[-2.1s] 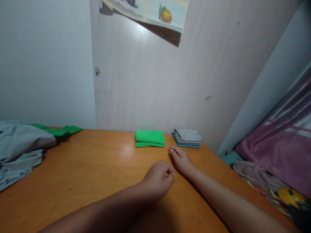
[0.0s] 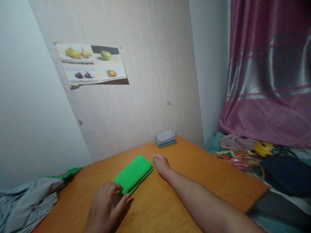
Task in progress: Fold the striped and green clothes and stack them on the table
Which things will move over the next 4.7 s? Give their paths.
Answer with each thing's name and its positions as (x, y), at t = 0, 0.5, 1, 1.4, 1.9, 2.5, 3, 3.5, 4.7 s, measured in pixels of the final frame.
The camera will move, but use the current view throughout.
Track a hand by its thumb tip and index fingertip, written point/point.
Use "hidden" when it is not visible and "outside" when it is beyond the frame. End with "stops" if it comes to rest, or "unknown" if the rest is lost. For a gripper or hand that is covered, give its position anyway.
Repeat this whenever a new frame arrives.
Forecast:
bright green T-shirt with white print: (134, 175) (134, 176) (133, 177) (128, 183) (125, 188) (121, 188) (122, 189) (132, 182) (127, 179)
left hand: (127, 196)/(122, 191) (127, 196)/(124, 181) (124, 194)/(124, 186) (116, 182)/(121, 180) (99, 184)/(94, 180) (110, 189)/(110, 191) (95, 184)/(95, 189) (70, 193)/(70, 190) (88, 182)/(92, 179)
right hand: (153, 157)/(153, 163) (153, 155)/(154, 160) (147, 160)/(151, 166) (148, 157)/(150, 165) (141, 171)/(145, 168) (128, 195)/(133, 187) (141, 173)/(141, 175) (170, 153)/(169, 152) (149, 155)/(149, 154)

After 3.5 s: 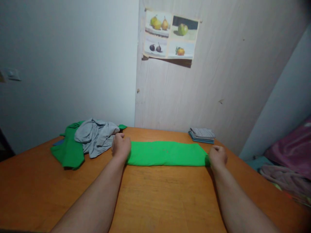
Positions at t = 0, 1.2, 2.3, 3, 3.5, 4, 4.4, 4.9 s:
bright green T-shirt with white print: (168, 154) (161, 150) (169, 169) stops
left hand: (127, 138)/(126, 136) (135, 137)/(137, 137) (112, 199)/(118, 201) (123, 185)/(123, 183) (123, 189)/(125, 181) (124, 189)/(125, 179) (124, 189)/(125, 179) (108, 206)/(114, 196)
right hand: (208, 148)/(206, 147) (184, 141)/(183, 140) (223, 192)/(217, 186) (228, 191)/(226, 193) (224, 190)/(225, 194) (225, 189)/(226, 194) (226, 189)/(227, 194) (235, 207)/(226, 196)

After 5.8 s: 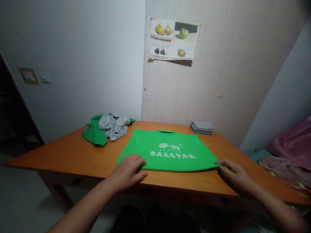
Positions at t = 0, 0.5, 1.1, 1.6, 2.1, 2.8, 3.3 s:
left hand: (146, 173)/(145, 167) (133, 168)/(133, 168) (134, 147)/(131, 149) (133, 145)/(128, 145) (163, 146)/(163, 141) (166, 154)/(164, 147) (165, 154)/(163, 147)

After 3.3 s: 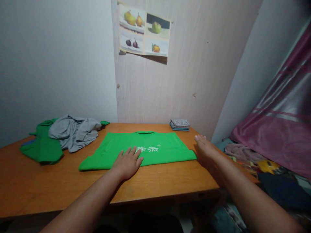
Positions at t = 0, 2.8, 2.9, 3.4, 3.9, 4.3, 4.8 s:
left hand: (142, 160)/(141, 151) (138, 143)/(135, 137) (143, 140)/(139, 133) (150, 140)/(144, 135) (155, 144)/(149, 138) (167, 147)/(162, 140) (170, 155)/(166, 147)
right hand: (195, 139)/(195, 135) (172, 152)/(175, 145) (172, 152)/(176, 145) (171, 151)/(175, 145) (169, 151)/(175, 144) (170, 150)/(175, 144) (170, 146)/(175, 139)

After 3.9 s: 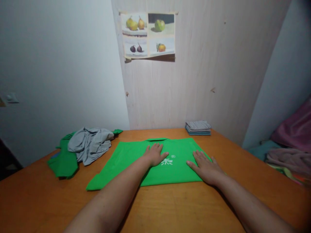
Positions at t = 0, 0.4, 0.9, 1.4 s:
left hand: (169, 153)/(163, 145) (183, 159)/(178, 148) (189, 169)/(183, 157) (189, 170)/(183, 156)

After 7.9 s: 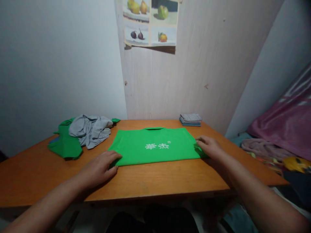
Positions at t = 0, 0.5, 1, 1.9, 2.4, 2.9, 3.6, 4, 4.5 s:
bright green T-shirt with white print: (156, 146) (157, 147) (157, 148) (156, 139) (156, 141) stops
left hand: (117, 167)/(122, 160) (116, 164)/(121, 161) (111, 158)/(111, 161) (124, 132)/(122, 134) (124, 135)/(121, 137) (122, 135)/(119, 135) (132, 141)/(129, 136) (139, 137)/(137, 132) (155, 140)/(153, 135)
right hand: (197, 142)/(194, 142) (201, 155)/(198, 152) (206, 149)/(208, 154) (186, 128)/(188, 132) (186, 133)/(187, 134) unknown

